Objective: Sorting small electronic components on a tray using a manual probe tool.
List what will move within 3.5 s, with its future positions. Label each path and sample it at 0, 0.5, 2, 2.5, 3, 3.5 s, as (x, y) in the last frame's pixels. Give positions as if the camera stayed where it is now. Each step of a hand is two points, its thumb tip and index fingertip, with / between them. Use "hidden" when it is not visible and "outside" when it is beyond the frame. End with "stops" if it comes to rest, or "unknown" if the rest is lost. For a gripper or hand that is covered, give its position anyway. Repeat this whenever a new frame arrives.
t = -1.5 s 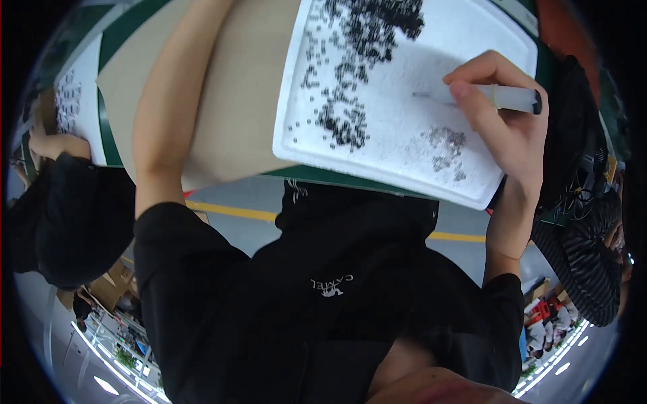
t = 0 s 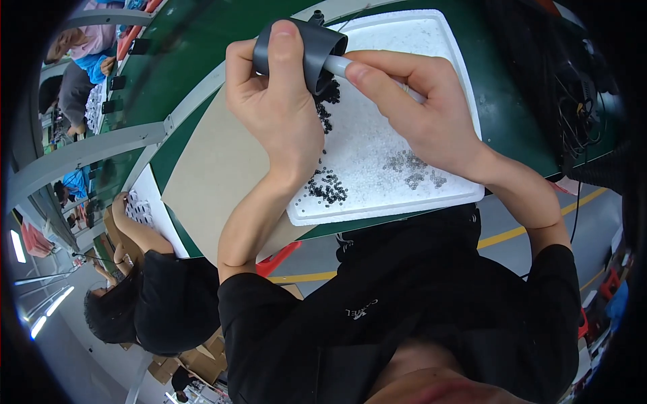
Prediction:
white pen-shaped probe tool: (372, 79) (385, 28) (424, 3) (438, 67) (431, 105) (431, 106)
dark gray cylindrical housing: (301, 55) (336, 60) hidden hidden hidden hidden
left hand: (276, 22)/(284, 50) (304, 22)/(312, 32) outside (203, 44)/(193, 43) (213, 39)/(200, 37) (220, 35)/(207, 32)
right hand: (353, 69)/(335, 53) (370, 28)/(347, 42) outside (409, 59)/(397, 51) (395, 117)/(432, 113) (395, 107)/(428, 109)

